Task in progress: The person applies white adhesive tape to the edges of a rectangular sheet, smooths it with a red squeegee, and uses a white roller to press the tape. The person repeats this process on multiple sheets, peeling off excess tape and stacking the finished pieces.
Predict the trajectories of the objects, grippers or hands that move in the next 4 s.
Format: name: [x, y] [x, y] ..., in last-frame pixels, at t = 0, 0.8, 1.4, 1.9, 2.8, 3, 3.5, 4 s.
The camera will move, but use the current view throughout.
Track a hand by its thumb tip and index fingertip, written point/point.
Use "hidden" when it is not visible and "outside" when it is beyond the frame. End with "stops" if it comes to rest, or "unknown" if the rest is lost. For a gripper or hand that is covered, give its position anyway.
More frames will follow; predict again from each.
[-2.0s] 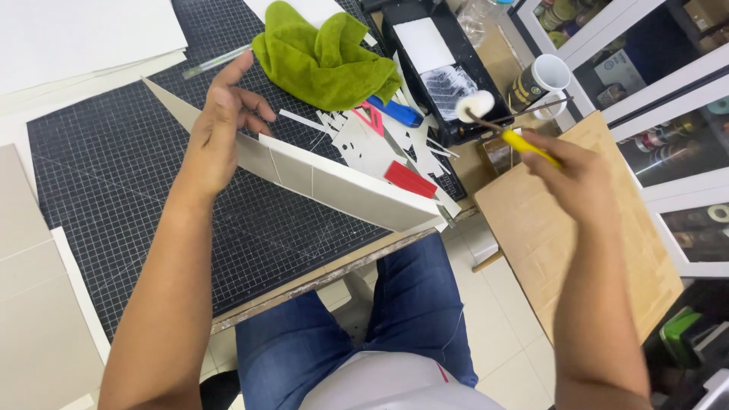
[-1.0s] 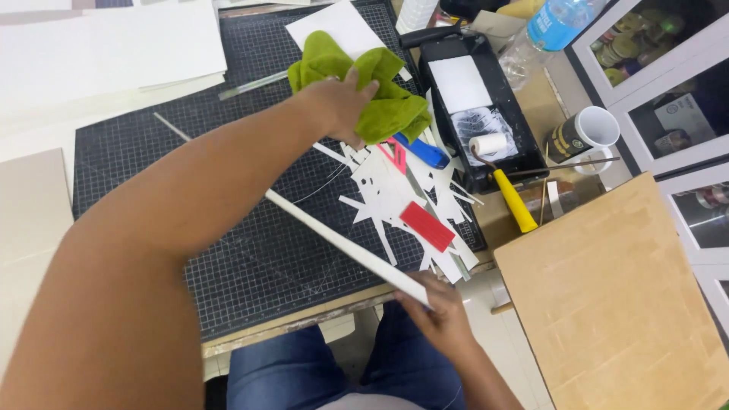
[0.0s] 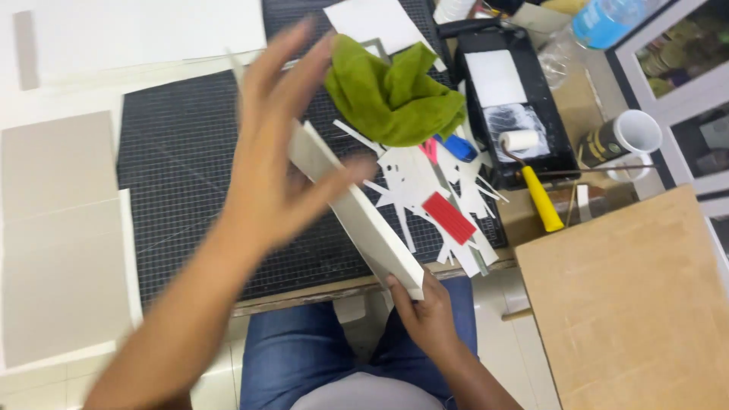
grey cardboard sheet with white edges: [330, 182] [225, 230] [290, 221] [284, 233] [319, 231] [321, 230] [316, 222] [314, 226]
red squeegee: [449, 218] [449, 218] [449, 218] [449, 218] [449, 218] [449, 218] [442, 216] [421, 227]
left hand: [376, 168]/[329, 49] [172, 340]/[162, 304] [191, 263]/[162, 235] [197, 258]/[85, 234] [219, 285]/[212, 169] [325, 252]/[337, 176] [317, 250]/[327, 182] [320, 249]/[331, 183]
right hand: [392, 282]/[394, 271] [245, 160]/[230, 145] [357, 185]/[353, 178] [298, 216]/[324, 175] [320, 225]/[339, 187] [321, 228]/[343, 184] [444, 230]/[464, 215] [421, 243]/[452, 214]

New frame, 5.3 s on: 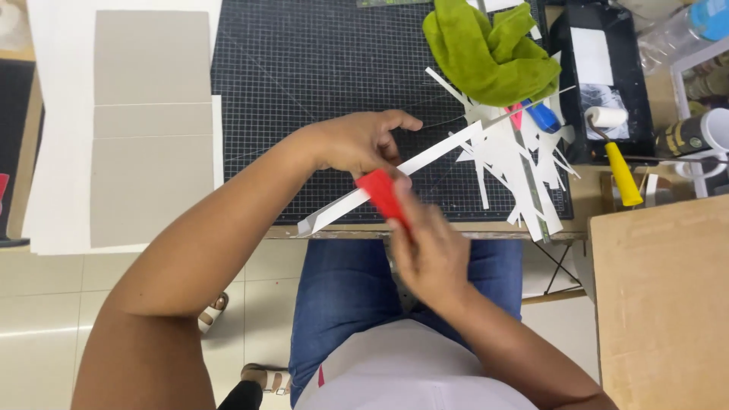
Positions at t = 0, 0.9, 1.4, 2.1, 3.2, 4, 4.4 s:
grey cardboard sheet with white edges: [427, 157] [428, 155] [440, 153] [436, 157] [446, 153] [437, 154] [412, 157]
red squeegee: [385, 198] [511, 194] stops
left hand: [405, 188]/[415, 132] [401, 192]/[413, 129] [386, 156]/[404, 101] [393, 179]/[399, 128] [450, 153]/[445, 153] [432, 122]/[398, 142] [420, 122]/[397, 135]
right hand: [395, 226]/[399, 187] [480, 136]/[495, 89] [487, 155]/[507, 116] [445, 166]/[440, 159] [463, 156]/[462, 148] [457, 136]/[457, 135] [412, 130]/[407, 122]

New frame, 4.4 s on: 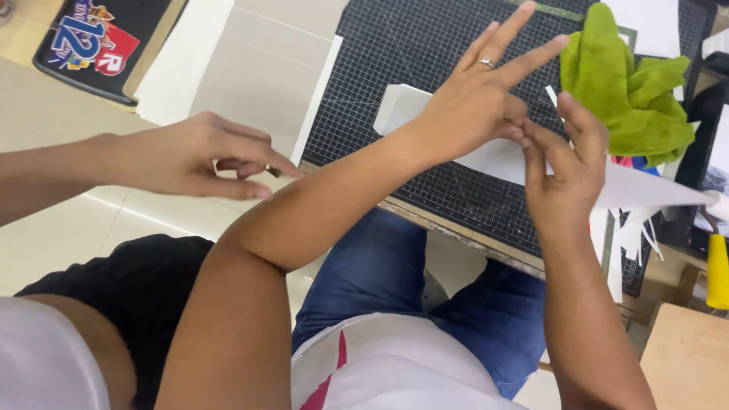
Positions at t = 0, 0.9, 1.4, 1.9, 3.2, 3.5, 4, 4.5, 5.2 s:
grey cardboard sheet with white edges: [513, 159] [489, 147] [472, 141] [542, 160] [528, 153] [526, 154] [485, 113] [433, 85] [447, 97]
red squeegee: [589, 240] [589, 240] [589, 240] [589, 240] [589, 240] [589, 240] [589, 240] [589, 240] [582, 204]
left hand: [534, 128]/[504, 133] [484, 99]/[460, 102] [467, 99]/[460, 88] [440, 86]/[434, 77] [428, 99]/[415, 97] [425, 103]/[416, 104] [370, 122]/[383, 93] [405, 201]/[443, 166] [459, 96]/[460, 70]
right hand: [527, 132]/[527, 121] [498, 109]/[494, 106] [484, 101]/[480, 99] [465, 95]/[461, 91] [583, 151]/[586, 143] [581, 158]/[585, 149] [606, 116]/[599, 108] [546, 157]/[560, 141] [586, 192]/[599, 178]

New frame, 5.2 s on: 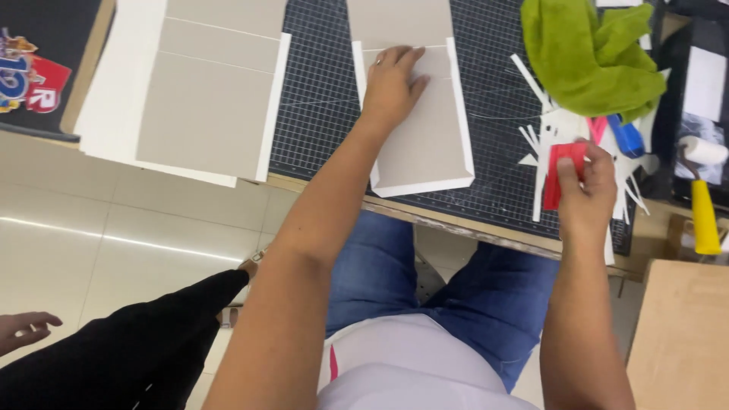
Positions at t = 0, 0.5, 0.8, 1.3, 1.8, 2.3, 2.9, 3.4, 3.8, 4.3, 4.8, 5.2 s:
grey cardboard sheet with white edges: [412, 80] [417, 71] [417, 71] [405, 68] [401, 71] [402, 72] [403, 67] stops
red squeegee: [564, 173] [370, 260] [374, 267] [499, 125] [459, 51] [442, 48] [431, 90] [479, 94] [531, 159] [481, 125] [566, 193] [444, 146]
thin white paper strip: [501, 117] [501, 117] [501, 117] [501, 117] [501, 117] [501, 117] [501, 117] [471, 132] [518, 140] [477, 138] [551, 196] [562, 181]
left hand: [424, 77]/[421, 49] [401, 85]/[411, 79] [408, 85]/[413, 73] [423, 93]/[422, 75] [423, 96]/[424, 73] [421, 97]/[417, 81] [427, 100]/[418, 78] [422, 90]/[418, 73] stops
right hand: [566, 161]/[578, 144] [342, 233]/[320, 203] [351, 233]/[335, 216] [491, 123]/[506, 92] [464, 71]/[465, 67] [441, 61]/[444, 54] [428, 101]/[427, 92] [487, 112]/[486, 97] [537, 164]/[533, 156] [482, 138]/[485, 128] [566, 203]/[577, 188] [447, 168]/[447, 155]

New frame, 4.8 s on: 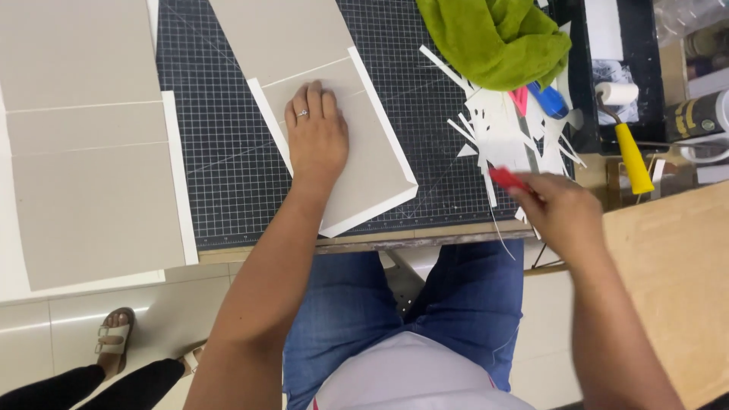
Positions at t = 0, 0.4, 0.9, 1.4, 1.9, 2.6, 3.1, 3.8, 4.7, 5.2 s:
red squeegee: [508, 181] [378, 166] [401, 103] [355, 137] [405, 172] [361, 85] [385, 141] [400, 147] [426, 92] [444, 113]
right hand: [511, 193]/[517, 173] [388, 187]/[384, 173] [407, 120]/[407, 111] [362, 153]/[360, 146] [418, 168]/[407, 164] [371, 81]/[364, 76] [396, 144]/[384, 136] [414, 146]/[403, 140] [425, 111]/[433, 71] [279, 383]/[230, 370]

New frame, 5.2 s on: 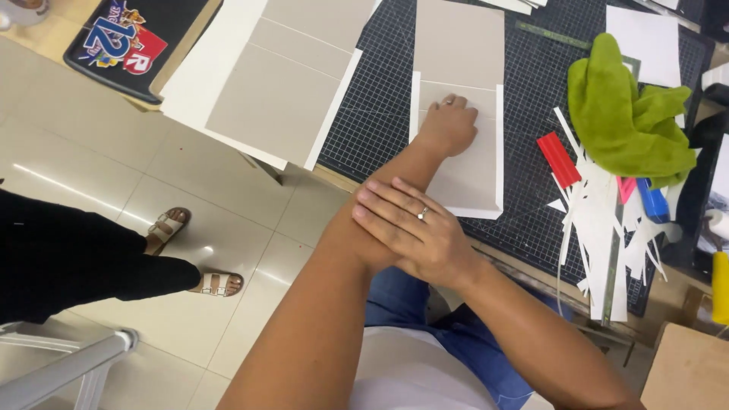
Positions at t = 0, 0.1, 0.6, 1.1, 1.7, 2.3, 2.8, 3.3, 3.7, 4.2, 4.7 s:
grey cardboard sheet with white edges: [458, 105] [458, 104] [458, 104] [458, 104] [458, 104] [456, 100] [454, 100] [458, 97] [458, 99] [462, 90] [461, 91]
red squeegee: [558, 159] [558, 159] [558, 159] [558, 159] [558, 159] [554, 146] [527, 162] [496, 143] [536, 154] [578, 160] [501, 229]
green cloth: [629, 116] [629, 116] [629, 116] [629, 116] [629, 116] [629, 116] [629, 116] [629, 116] [629, 116] [621, 115] [559, 157]
left hand: [473, 125]/[471, 116] [482, 127]/[482, 118] [488, 95]/[486, 89] [483, 80]/[481, 80] [460, 75]/[456, 71] [476, 103]/[479, 98] [469, 128]/[470, 115] [470, 128]/[472, 113] [469, 126]/[471, 114] [472, 118]/[476, 104] [473, 118]/[473, 107]
right hand: [374, 242]/[350, 211] [370, 251]/[342, 222] [361, 261]/[337, 236] [357, 278]/[337, 252] [365, 261]/[336, 241] [549, 155]/[568, 142] [529, 167]/[522, 157] [501, 149]/[496, 141] [534, 156]/[530, 149] [602, 136]/[603, 148] [503, 205]/[498, 199]

